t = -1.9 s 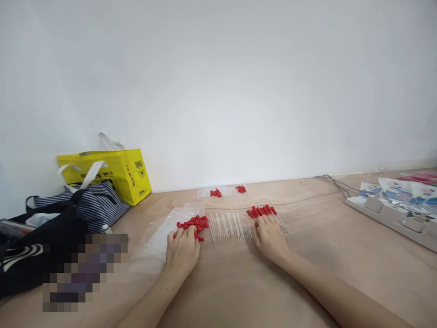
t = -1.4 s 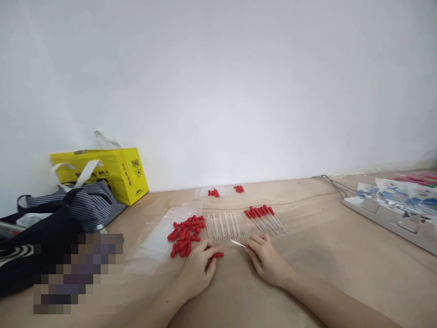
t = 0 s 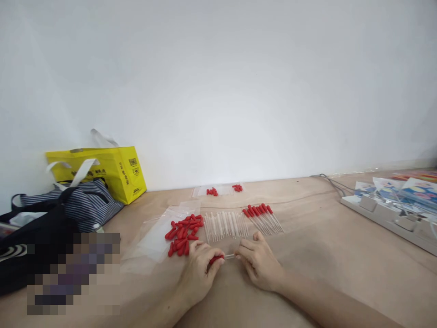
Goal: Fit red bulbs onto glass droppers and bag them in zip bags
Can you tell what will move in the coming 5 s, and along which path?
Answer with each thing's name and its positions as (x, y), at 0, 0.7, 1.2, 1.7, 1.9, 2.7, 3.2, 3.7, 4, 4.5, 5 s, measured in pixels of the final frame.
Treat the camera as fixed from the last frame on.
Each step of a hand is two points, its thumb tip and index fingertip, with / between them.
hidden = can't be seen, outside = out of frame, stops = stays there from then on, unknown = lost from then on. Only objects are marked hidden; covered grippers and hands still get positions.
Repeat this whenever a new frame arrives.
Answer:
red rubber bulb: (217, 259) (218, 261) (236, 212) hidden hidden hidden hidden hidden hidden hidden hidden
glass dropper tube: (234, 256) (233, 259) (247, 222) hidden hidden hidden hidden hidden hidden hidden hidden
red rubber bulb: hidden hidden hidden hidden hidden (217, 253) (218, 251) (216, 254) (219, 258) (220, 263) (225, 233)
glass dropper tube: hidden hidden hidden hidden hidden (246, 222) (234, 250) (231, 254) (233, 257) (234, 260) (239, 241)
left hand: (222, 259)/(224, 261) (224, 260)/(227, 264) (204, 239)/(204, 226) (195, 240)/(198, 238) (194, 237)/(198, 240) (218, 254)/(222, 251) (222, 252)/(226, 254) (221, 253)/(225, 259) (223, 258)/(225, 265) (224, 262)/(227, 269) (212, 248)/(213, 240)
right hand: (242, 256)/(236, 261) (238, 256)/(239, 266) (253, 229)/(247, 226) (251, 217)/(252, 220) (249, 217)/(251, 223) (246, 218)/(246, 221) (243, 254)/(236, 256) (243, 258)/(234, 262) (249, 260)/(235, 259) (240, 257)/(233, 264) (248, 245)/(238, 241)

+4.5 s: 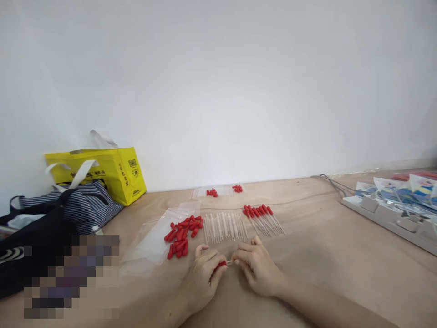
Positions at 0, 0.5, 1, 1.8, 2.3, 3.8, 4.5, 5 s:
red rubber bulb: (220, 265) (225, 235) (242, 213) stops
glass dropper tube: (234, 262) (239, 243) (248, 223) hidden hidden hidden hidden hidden
red rubber bulb: hidden hidden hidden hidden hidden (217, 261) (219, 266) (225, 232)
glass dropper tube: hidden hidden hidden hidden (247, 229) (234, 259) (234, 263) (239, 240)
left hand: (224, 264)/(226, 271) (212, 249)/(213, 242) (193, 242)/(190, 241) (181, 252)/(182, 247) (189, 239)/(196, 233) (221, 261)/(224, 266) (226, 265)/(228, 271) (212, 249)/(213, 236)
right hand: (240, 259)/(233, 266) (248, 246)/(238, 242) (248, 220)/(248, 222) (248, 225)/(250, 228) (249, 229)/(246, 231) (247, 259)/(239, 264) (240, 259)/(241, 271) (249, 246)/(239, 240)

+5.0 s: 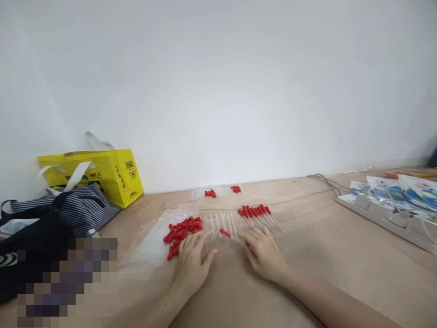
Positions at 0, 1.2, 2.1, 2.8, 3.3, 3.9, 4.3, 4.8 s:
red rubber bulb: hidden (219, 261) (217, 256) (215, 263) (218, 267) (217, 264) (218, 244) (249, 211)
glass dropper tube: hidden hidden (235, 255) (231, 261) (233, 264) (232, 261) (233, 246) hidden
left hand: (211, 250)/(212, 237) (214, 261)/(215, 265) (219, 258)/(223, 258) (221, 262)/(223, 269) (224, 267)/(226, 274) (223, 263)/(225, 270) (214, 253)/(216, 243) (188, 246)/(186, 240)
right hand: (248, 246)/(238, 240) (243, 224)/(246, 227) (244, 259)/(233, 260) (247, 264)/(234, 265) (242, 264)/(235, 269) (237, 259)/(233, 267) (242, 248)/(238, 249) (252, 217)/(253, 222)

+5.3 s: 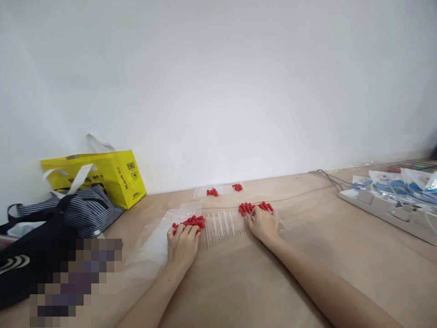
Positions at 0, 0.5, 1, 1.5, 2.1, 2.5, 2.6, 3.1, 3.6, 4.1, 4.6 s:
red rubber bulb: hidden (218, 258) (223, 260) (222, 253) (221, 259) (224, 265) (225, 266) (222, 256) (255, 202) hidden hidden
glass dropper tube: hidden hidden (241, 221) (237, 252) (236, 257) (238, 262) (238, 262) (235, 255) (262, 214) hidden hidden
left hand: (197, 231)/(198, 231) (211, 263)/(217, 261) (225, 260)/(226, 265) (223, 256)/(229, 254) (226, 259)/(229, 264) (230, 265)/(231, 272) (230, 266)/(232, 273) (227, 258)/(228, 262) (200, 247)/(200, 233) (196, 243)/(196, 238) (199, 238)/(198, 239)
right hand: (250, 216)/(253, 218) (242, 220)/(246, 225) (243, 222)/(243, 224) (247, 254)/(236, 256) (247, 258)/(237, 263) (245, 261)/(241, 267) (245, 261)/(241, 267) (242, 258)/(234, 260) (264, 217)/(261, 213) (263, 216)/(262, 218) (243, 221)/(245, 224)

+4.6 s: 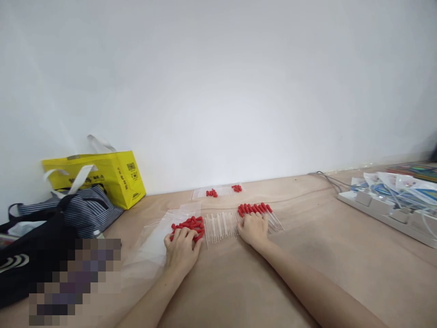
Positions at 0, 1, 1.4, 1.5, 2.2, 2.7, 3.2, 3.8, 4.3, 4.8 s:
red rubber bulb: hidden (217, 252) (217, 250) (218, 250) (219, 260) (221, 264) (224, 231) (248, 209) hidden hidden
glass dropper tube: hidden (236, 245) (233, 251) (234, 252) (235, 259) (235, 261) (238, 240) (255, 219) hidden hidden
left hand: (198, 238)/(197, 240) (219, 254)/(222, 255) (219, 252)/(222, 253) (220, 253)/(223, 254) (224, 261)/(225, 265) (227, 265)/(228, 270) (215, 252)/(214, 236) (198, 245)/(197, 238) (198, 244)/(196, 238) (195, 242)/(195, 239)
right hand: (242, 222)/(245, 225) (249, 253)/(234, 247) (242, 258)/(232, 257) (241, 257)/(234, 262) (243, 258)/(238, 263) (240, 260)/(238, 267) (244, 241)/(242, 244) (255, 216)/(255, 218) (251, 216)/(252, 217) (242, 221)/(244, 223)

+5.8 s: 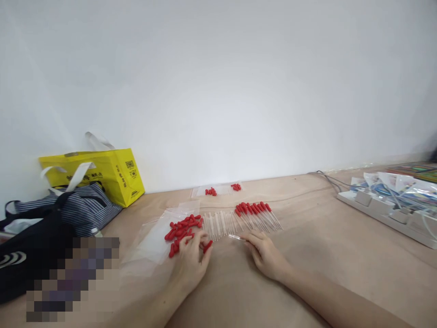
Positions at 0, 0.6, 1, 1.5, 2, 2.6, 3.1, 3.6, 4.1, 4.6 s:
red rubber bulb: (208, 246) (216, 250) (218, 258) (220, 264) (218, 251) (249, 208) hidden hidden hidden hidden
glass dropper tube: (239, 238) (231, 251) (232, 256) (232, 261) (232, 250) (256, 218) hidden hidden hidden hidden
red rubber bulb: hidden (196, 235) (196, 235) (196, 235) (196, 235) hidden hidden (195, 236) (195, 233) (212, 247)
glass dropper tube: hidden hidden hidden hidden hidden hidden hidden hidden (239, 225) (231, 254)
left hand: (208, 246)/(210, 240) (219, 251)/(221, 254) (220, 258)/(223, 263) (223, 264)/(225, 270) (217, 253)/(223, 247) (202, 246)/(206, 238) (199, 241)/(200, 238) (193, 239)/(195, 235) (194, 236)/(197, 235) (209, 249)/(217, 245)
right hand: (249, 243)/(238, 242) (238, 255)/(232, 260) (241, 257)/(236, 262) (238, 259)/(238, 267) (240, 250)/(234, 250) (256, 218)/(254, 218) (251, 216)/(252, 217) (241, 220)/(243, 223) (243, 229)/(243, 229) (237, 260)/(240, 254)

